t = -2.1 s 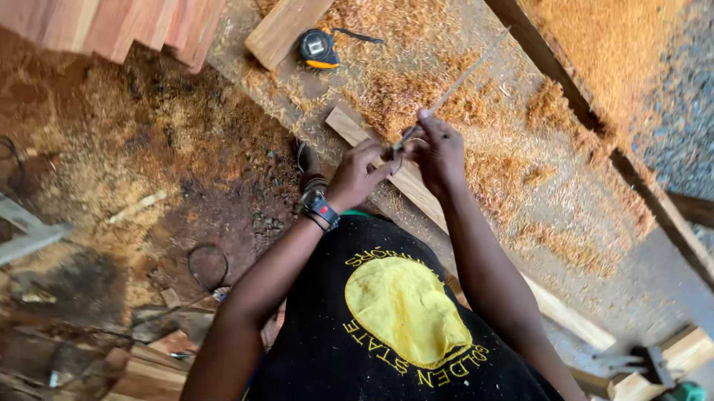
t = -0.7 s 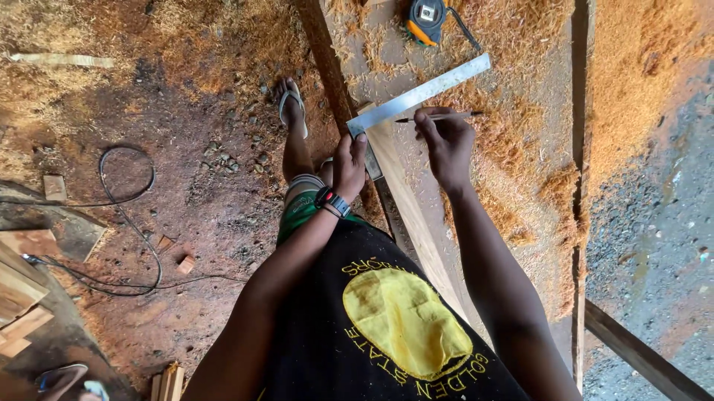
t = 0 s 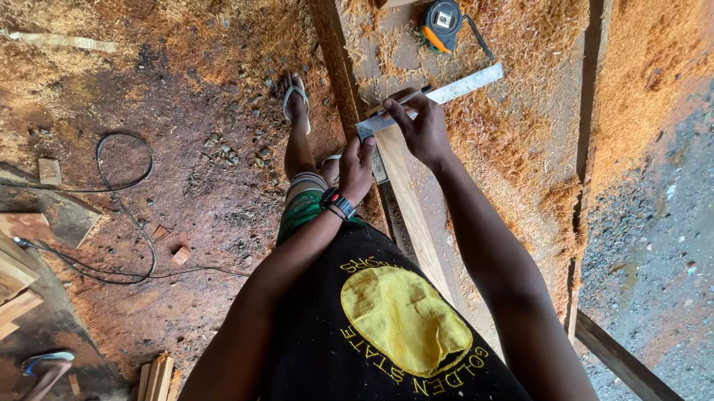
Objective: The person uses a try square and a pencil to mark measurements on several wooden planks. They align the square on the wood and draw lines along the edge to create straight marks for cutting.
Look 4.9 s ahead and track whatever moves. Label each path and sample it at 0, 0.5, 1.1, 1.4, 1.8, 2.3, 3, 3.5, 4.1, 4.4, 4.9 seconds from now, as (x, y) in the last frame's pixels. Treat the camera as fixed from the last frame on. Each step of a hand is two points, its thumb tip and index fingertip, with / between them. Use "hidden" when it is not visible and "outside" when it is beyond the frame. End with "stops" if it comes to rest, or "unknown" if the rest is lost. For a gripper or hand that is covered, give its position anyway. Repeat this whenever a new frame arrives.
metal try square: (404, 113) (398, 116) (395, 119) (397, 116) (401, 115) (398, 129) (376, 99) (368, 114) (388, 105) outside outside
pencil: (402, 100) (413, 93) (409, 94) (417, 89) (420, 85) (453, 153) (396, 176) (405, 225) (445, 246) (488, 153) outside
long pale curved plank: (433, 262) (431, 260) (431, 260) (433, 260) (432, 261) (451, 284) (459, 285) (443, 293) (459, 311) (418, 167) (418, 167)
left hand: (370, 138)/(370, 133) (369, 139)/(371, 138) (367, 139)/(370, 142) (364, 137)/(368, 142) (367, 142)/(372, 147) (368, 128)/(365, 138) (365, 153)/(384, 141) (357, 128)/(372, 110) (404, 123)/(382, 122) outside outside
right hand: (382, 99)/(382, 105) (396, 97)/(395, 102) (386, 105)/(388, 109) (392, 92)/(390, 99) (403, 94)/(403, 97) (447, 161)/(457, 148) (389, 174)/(393, 182) (395, 227)/(417, 224) (429, 244)/(448, 240) (485, 135)/(471, 164) outside

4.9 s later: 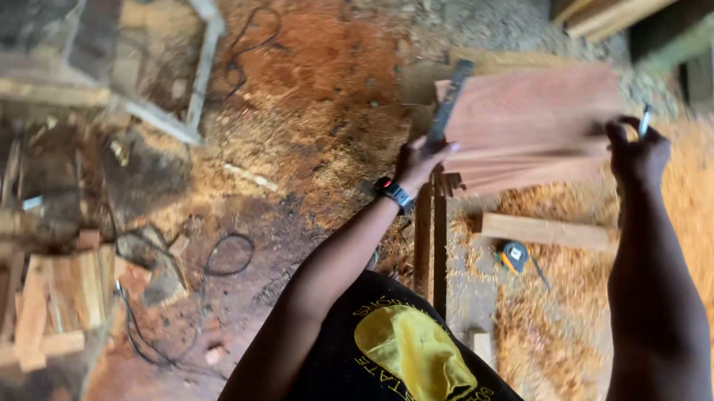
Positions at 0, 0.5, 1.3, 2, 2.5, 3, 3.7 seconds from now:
metal try square: (437, 128) (416, 99) (415, 113) (428, 122) stops
pencil: (644, 123) (616, 134) (561, 251) (556, 257) (557, 257) (557, 256) (564, 258)
wide reddish wooden board: (530, 109) (523, 103) (536, 159) (528, 167) (530, 165) (529, 164) (535, 170)
left hand: (457, 146)/(449, 145) (431, 103)/(410, 95) (435, 114)/(412, 125) (450, 123)/(428, 126) (448, 125)/(428, 125) (448, 124)/(421, 137) (449, 125)/(423, 137)
right hand: (611, 120)/(614, 117) (589, 128)/(585, 146) (546, 226)/(538, 227) (534, 237)/(529, 240) (534, 237)/(530, 240) (532, 237)/(527, 240) (536, 234)/(538, 234)

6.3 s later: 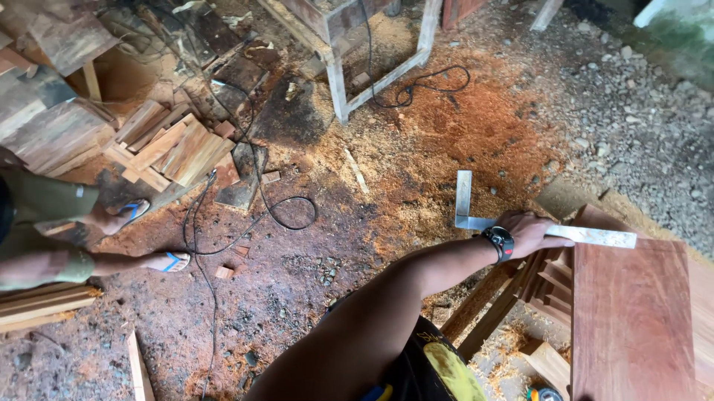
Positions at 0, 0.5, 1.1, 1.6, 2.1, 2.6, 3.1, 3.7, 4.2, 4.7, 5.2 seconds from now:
wide reddish wooden board: (633, 329) (628, 346) (623, 341) (622, 339) (613, 336) (616, 341) (618, 336) stops
left hand: (570, 240)/(552, 234) (570, 250)/(542, 242) (566, 249)/(538, 242) (564, 249)/(540, 239) (560, 250)/(538, 242) (560, 252)/(537, 242) (563, 250)/(539, 241) stops
right hand: (583, 365)/(551, 378) outside outside outside outside outside outside outside outside outside outside

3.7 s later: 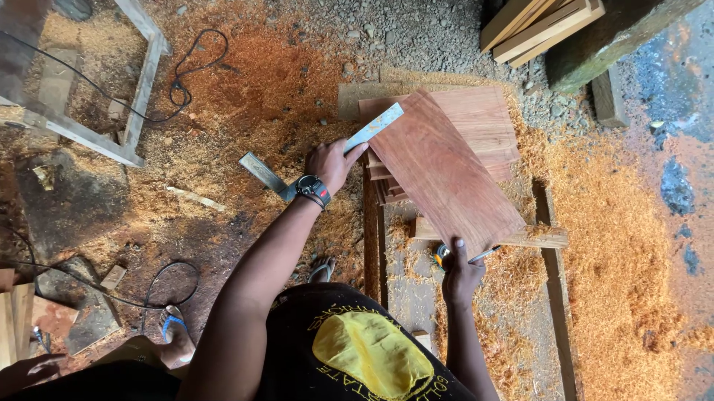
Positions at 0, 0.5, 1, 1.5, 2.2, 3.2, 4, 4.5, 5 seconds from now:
metal try square: (351, 143) (350, 143) (349, 143) (350, 142) (349, 143) (344, 231) (389, 301) (425, 337) (445, 337)
pencil: (483, 255) (482, 253) (482, 253) (481, 253) (483, 252) (525, 213) (468, 348) (465, 364) outside
wide reddish wooden board: (445, 174) (444, 172) (443, 172) (442, 171) (443, 171) (434, 145) stops
left hand: (366, 144)/(350, 154) (365, 143)/(346, 152) (365, 144)/(347, 155) (367, 142)/(348, 150) (366, 143)/(348, 152) (342, 238)/(333, 239) (385, 309)/(387, 308) (423, 357)/(425, 347) (435, 348)/(438, 336)
right hand: (457, 238)/(455, 245) (456, 237)/(455, 244) (456, 237)/(455, 243) (456, 237)/(453, 243) (457, 233)/(455, 240) (514, 193)/(494, 200) (449, 317)/(442, 332) (462, 368)/(475, 361) outside

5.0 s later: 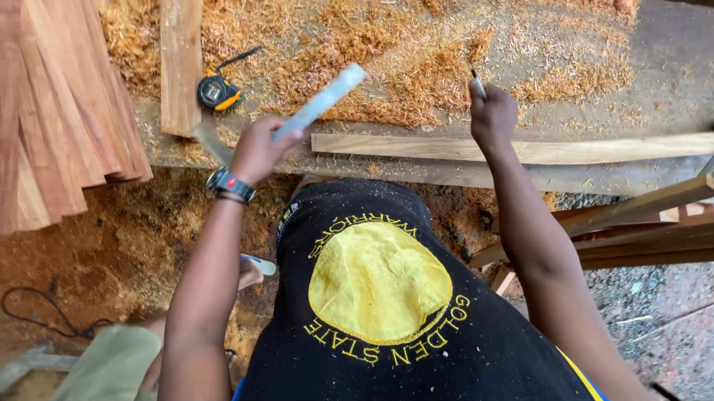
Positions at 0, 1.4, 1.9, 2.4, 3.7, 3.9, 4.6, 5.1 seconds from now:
metal try square: (292, 127) (417, 163) (458, 189) (350, 208) (365, 281) (366, 288) (316, 298) (298, 314)
pencil: (477, 85) (563, 202) (556, 155) (470, 149) (460, 139) (461, 140) (301, 185) (252, 228)
left hand: (301, 143)/(293, 132) (414, 176)/(420, 156) (454, 196)/(457, 179) (359, 212)/(358, 218) (373, 275)/(369, 280) (374, 284)/(374, 289) (320, 297)/(325, 298) (305, 311)/(306, 312)
right hand: (468, 80)/(475, 103) (553, 195)/(540, 195) (533, 157)/(529, 170) (469, 177)/(465, 144) (461, 165)/(468, 138) (457, 168)/(462, 138) (295, 210)/(308, 207) (247, 245)/(267, 249)

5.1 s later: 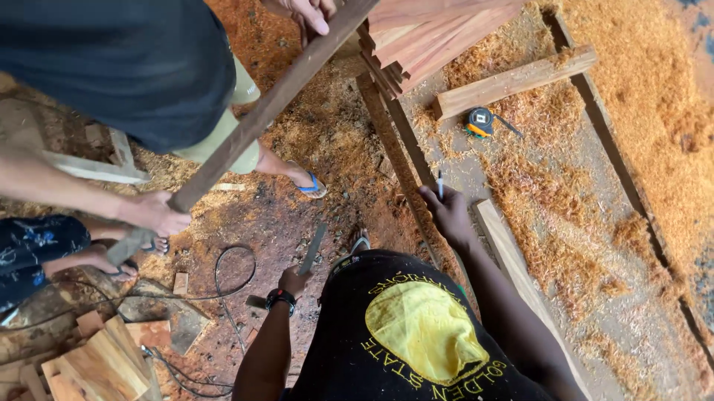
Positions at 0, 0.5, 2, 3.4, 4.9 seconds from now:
metal try square: (308, 261) (338, 247) (469, 238) (570, 119) (565, 130)
pencil: (440, 185) (441, 71) (604, 252) (652, 329) (659, 356)
thin dark wooden strip: (251, 128) (251, 128) (514, 292) outside outside
left hand: (318, 266)/(310, 267) (341, 255)/(341, 257) (470, 240)/(456, 245) (570, 141)/(556, 137) (576, 193)/(558, 148)
right hand: (420, 187)/(423, 204) (419, 64)/(406, 77) (583, 238)/(567, 251) (636, 321)/(662, 299) (634, 361)/(658, 335)

